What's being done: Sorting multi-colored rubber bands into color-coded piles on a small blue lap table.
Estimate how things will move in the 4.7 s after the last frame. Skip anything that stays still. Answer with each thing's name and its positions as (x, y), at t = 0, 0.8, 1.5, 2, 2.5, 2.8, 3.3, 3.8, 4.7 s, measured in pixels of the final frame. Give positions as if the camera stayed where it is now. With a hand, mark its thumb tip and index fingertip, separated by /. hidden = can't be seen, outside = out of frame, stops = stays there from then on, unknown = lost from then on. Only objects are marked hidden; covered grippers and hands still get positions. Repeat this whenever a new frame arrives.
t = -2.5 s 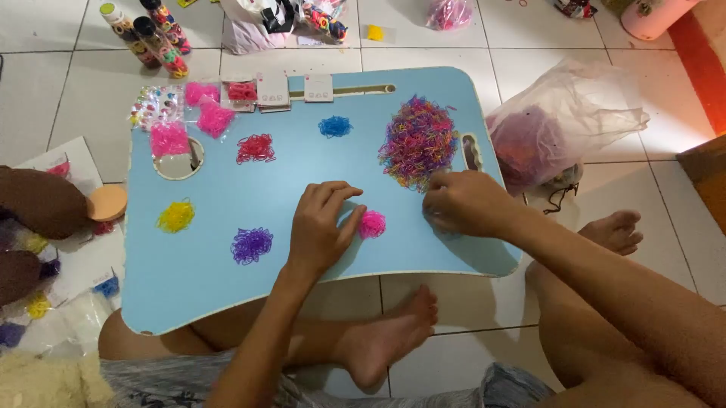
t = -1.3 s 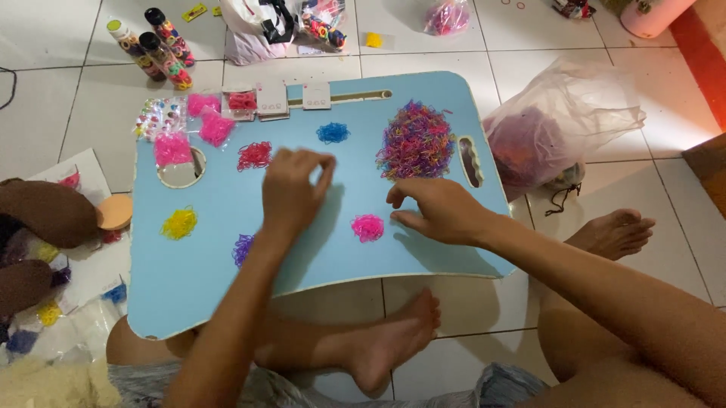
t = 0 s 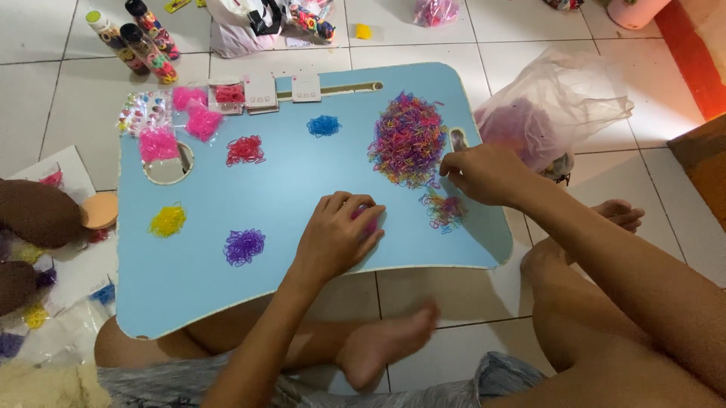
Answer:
pink rubber band: hidden hidden hidden hidden hidden hidden (384, 169) (362, 197) hidden
left hand: (379, 230)/(380, 212) (375, 226)/(377, 222) (373, 225)/(375, 218) (373, 227)/(374, 218) (373, 227)/(374, 216) (374, 226)/(374, 218) (375, 221)/(374, 207) (362, 209)/(360, 197) (364, 213)/(362, 200)
right hand: (455, 177)/(441, 171) (425, 178)/(413, 169) (402, 184)/(396, 173) (403, 181)/(399, 170) (403, 180)/(397, 166) (403, 177)/(398, 168) (391, 171)/(387, 171) (366, 191)/(364, 194) (416, 147)/(418, 147)

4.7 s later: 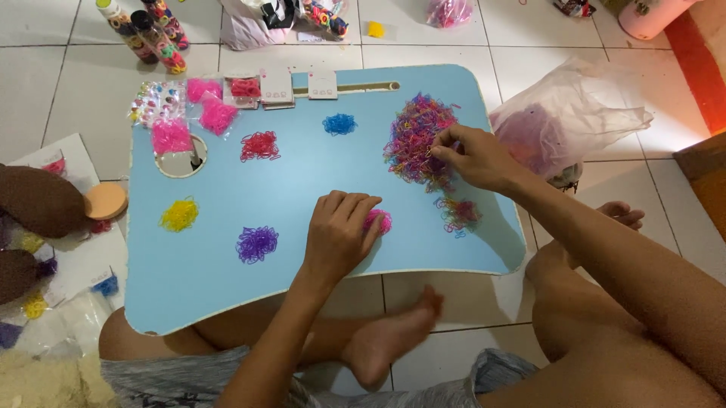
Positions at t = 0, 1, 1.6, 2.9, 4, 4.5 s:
left hand: (380, 214)/(379, 200) (380, 215)/(379, 201) (381, 215)/(378, 201) (377, 204)/(375, 202) (384, 163)/(386, 158) (386, 165)/(387, 159)
right hand: (434, 149)/(435, 149) (430, 171)/(432, 163) (427, 169)/(423, 162) (403, 185)/(406, 186) (442, 176)/(437, 171) (419, 173)/(407, 160)

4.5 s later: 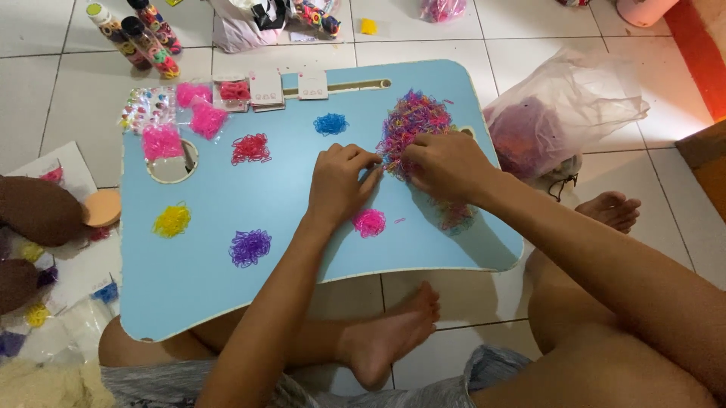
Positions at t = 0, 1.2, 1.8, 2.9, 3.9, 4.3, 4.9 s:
left hand: (378, 165)/(379, 159) (380, 167)/(377, 167) (386, 176)/(391, 167) (386, 183)/(390, 171) (385, 185)/(390, 170) (386, 181)/(391, 168) (386, 178)/(388, 165)
right hand: (412, 172)/(400, 159) (418, 161)/(409, 148) (410, 161)/(411, 156) (415, 165)/(410, 157) (423, 161)/(417, 155) (423, 165)/(413, 157) (423, 152)/(423, 150)

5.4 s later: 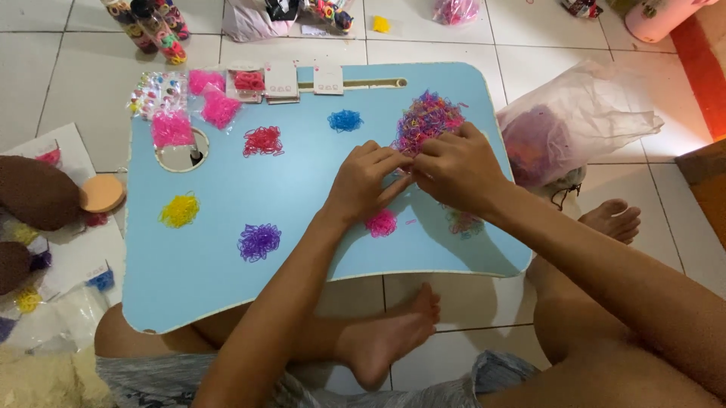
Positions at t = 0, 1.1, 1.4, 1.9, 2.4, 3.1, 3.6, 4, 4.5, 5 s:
pink rubber band: (411, 165) (386, 191) (380, 215) hidden hidden hidden hidden hidden hidden hidden
left hand: (415, 176)/(416, 164) (385, 190)/(385, 187) (377, 216)/(376, 215) (378, 220)/(376, 218) (379, 222)/(378, 216) (379, 222)/(379, 213) stops
right hand: (408, 168)/(417, 168) (430, 164)/(420, 156) (431, 168)/(422, 160) (440, 167)/(425, 157) (436, 168)/(422, 161) (431, 167)/(419, 159) (428, 170)/(419, 158) (450, 144)/(449, 135) (488, 195)/(479, 193) (491, 223)/(486, 210)

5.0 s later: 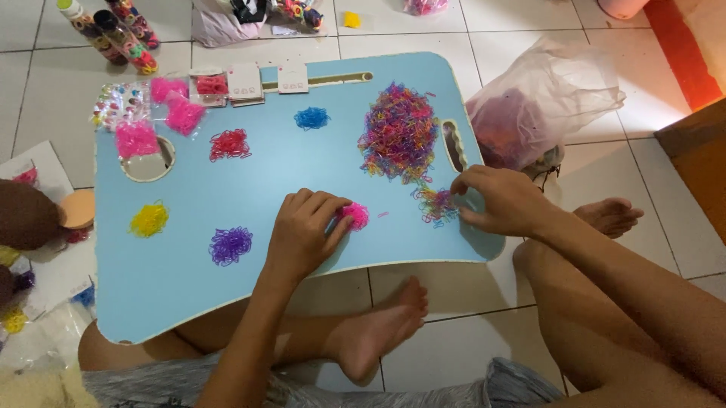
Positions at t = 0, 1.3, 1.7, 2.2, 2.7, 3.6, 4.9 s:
purple rubber band: hidden hidden hidden hidden (452, 200) (440, 198) (357, 221)
left hand: (350, 216)/(347, 205) (350, 214)/(349, 203) (352, 212)/(351, 201) (353, 212)/(351, 202) (353, 212)/(350, 201) (439, 201)/(436, 197) (358, 221)/(358, 219)
right hand: (459, 210)/(454, 198) (462, 190)/(456, 191) (477, 174)/(452, 190) (459, 212)/(458, 202) (457, 205)/(454, 201) (447, 202)/(445, 200) (436, 194)/(444, 206)

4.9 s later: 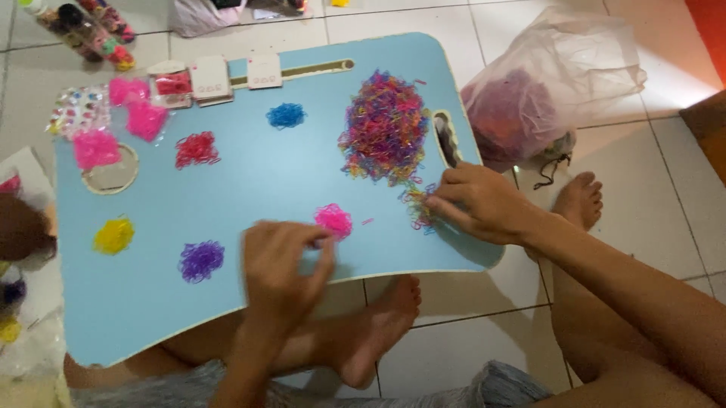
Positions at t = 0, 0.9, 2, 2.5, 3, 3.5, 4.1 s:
purple rubber band: (330, 238) (182, 267) hidden hidden hidden hidden hidden
yellow rubber band: hidden hidden (422, 201) (422, 200) (324, 294) (286, 314) (87, 235)
left hand: (331, 237)/(331, 237) (176, 266)/(174, 270) (178, 263)/(170, 260) (183, 262)/(172, 256) (326, 298)/(325, 292) (281, 318)/(277, 317) (79, 232)/(70, 234)
right hand: (424, 200)/(434, 211) (439, 207)/(431, 206) (427, 204)/(425, 200) (426, 204)/(428, 196) (332, 297)/(333, 294) (293, 323)/(300, 316) (372, 195)/(365, 189)

